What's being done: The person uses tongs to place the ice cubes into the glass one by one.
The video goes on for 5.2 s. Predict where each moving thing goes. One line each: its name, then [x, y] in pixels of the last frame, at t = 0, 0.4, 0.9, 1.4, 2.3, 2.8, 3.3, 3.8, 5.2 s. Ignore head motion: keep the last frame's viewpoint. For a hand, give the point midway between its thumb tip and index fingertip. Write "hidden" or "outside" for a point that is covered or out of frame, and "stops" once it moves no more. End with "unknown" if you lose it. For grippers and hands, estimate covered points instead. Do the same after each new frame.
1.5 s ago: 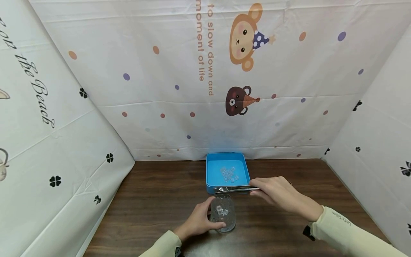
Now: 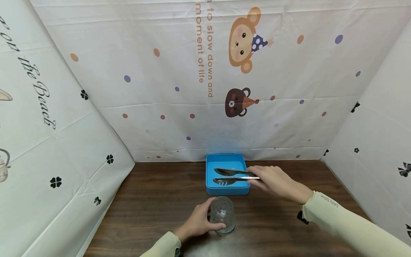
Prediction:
metal tongs: [238, 176] [235, 167] [234, 159] [234, 156] [234, 159] [233, 162] [233, 162] [232, 161] [242, 155]
clear ice cube: hidden hidden hidden hidden hidden hidden hidden [224, 168] [229, 158]
right hand: [249, 178] [245, 169] [243, 162] [243, 157] [243, 164] [242, 166] [241, 166] [240, 164] [251, 156]

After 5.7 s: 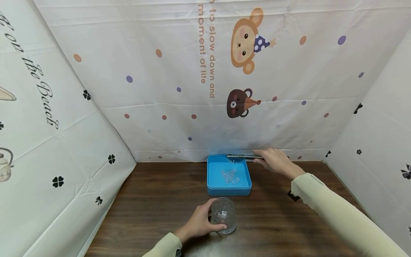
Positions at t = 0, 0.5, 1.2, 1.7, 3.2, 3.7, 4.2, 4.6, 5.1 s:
metal tongs: [247, 157] [248, 158] [246, 170] [244, 183] [243, 191] [242, 191] [240, 177] [236, 165] [235, 159]
clear ice cube: [233, 161] [234, 162] [230, 175] [228, 188] hidden hidden hidden hidden hidden
right hand: [256, 157] [258, 163] [261, 176] [259, 188] [255, 195] [254, 196] [249, 179] [245, 168] [243, 160]

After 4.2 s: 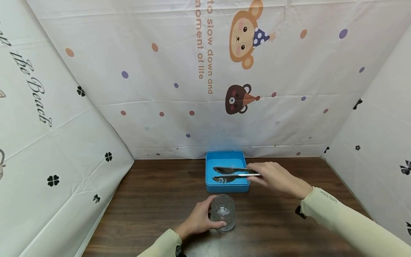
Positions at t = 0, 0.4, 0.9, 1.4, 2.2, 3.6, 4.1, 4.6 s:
metal tongs: [238, 173] [235, 162] [234, 155] [234, 157] [230, 160] [229, 160] [232, 154] [239, 148]
clear ice cube: hidden hidden hidden hidden hidden [221, 167] [222, 160] [226, 152]
right hand: [248, 176] [243, 165] [242, 157] [241, 158] [236, 160] [237, 161] [240, 155] [248, 150]

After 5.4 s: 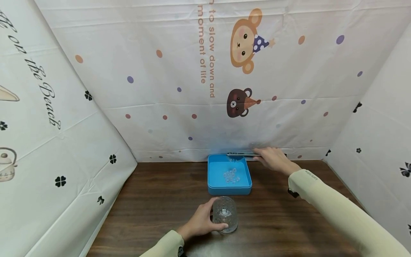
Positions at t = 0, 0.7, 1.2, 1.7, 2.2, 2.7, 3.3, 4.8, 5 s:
metal tongs: [245, 155] [247, 158] [246, 172] [244, 185] [244, 190] [244, 190] [243, 193] [248, 165] [248, 163]
clear ice cube: [232, 159] [233, 162] [231, 177] [227, 192] [226, 198] [224, 203] hidden hidden hidden
right hand: [256, 158] [259, 163] [261, 178] [260, 191] [260, 196] [259, 197] [256, 198] [259, 169] [259, 164]

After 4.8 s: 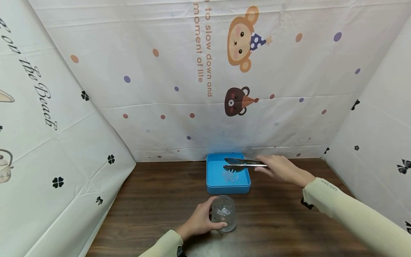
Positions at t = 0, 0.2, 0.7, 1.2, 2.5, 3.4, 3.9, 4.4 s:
metal tongs: [247, 164] [247, 161] [246, 157] [246, 156] [242, 163] [242, 163] [241, 158] [241, 155]
clear ice cube: hidden hidden hidden hidden [233, 169] [233, 168] [232, 163] [230, 159]
right hand: [258, 168] [257, 163] [256, 158] [254, 157] [250, 166] [248, 165] [248, 159] [248, 156]

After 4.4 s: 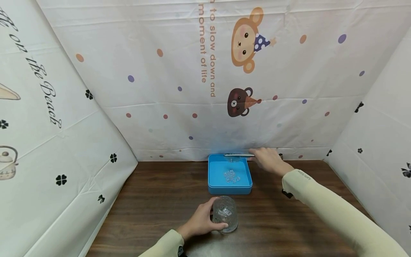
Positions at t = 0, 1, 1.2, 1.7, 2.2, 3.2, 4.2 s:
metal tongs: [243, 156] [243, 159] [242, 163] [243, 176] [243, 189] [241, 192] [245, 182]
clear ice cube: [232, 160] [230, 163] [230, 168] [227, 182] [225, 196] [229, 210] hidden
right hand: [250, 157] [254, 163] [256, 169] [256, 182] [257, 195] [253, 197] [256, 187]

